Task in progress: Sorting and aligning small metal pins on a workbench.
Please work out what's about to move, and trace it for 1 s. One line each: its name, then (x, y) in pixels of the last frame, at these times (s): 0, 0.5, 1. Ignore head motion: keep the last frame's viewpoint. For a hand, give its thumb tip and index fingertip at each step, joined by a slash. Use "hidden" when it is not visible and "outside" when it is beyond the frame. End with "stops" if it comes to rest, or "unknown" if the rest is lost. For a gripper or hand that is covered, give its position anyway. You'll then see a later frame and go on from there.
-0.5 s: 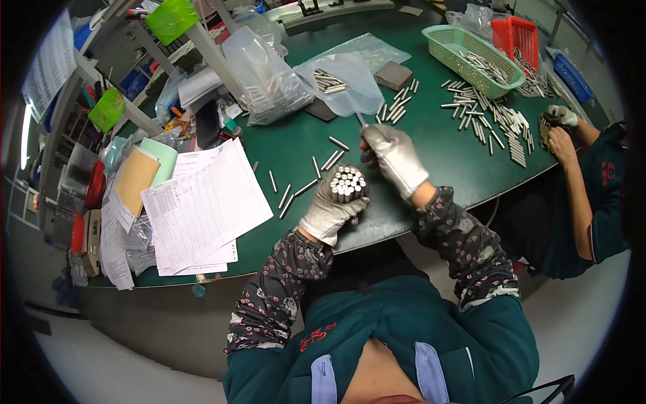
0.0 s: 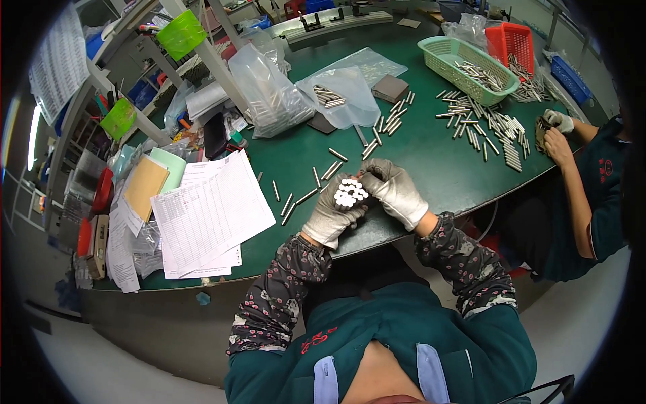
bundle of metal pins: (349, 194) (345, 189) (369, 199)
left hand: (363, 213)/(354, 176) (371, 214)/(361, 169) (384, 222)/(373, 170)
right hand: (359, 177)/(357, 174) (330, 197)/(340, 173) (363, 168)/(361, 169)

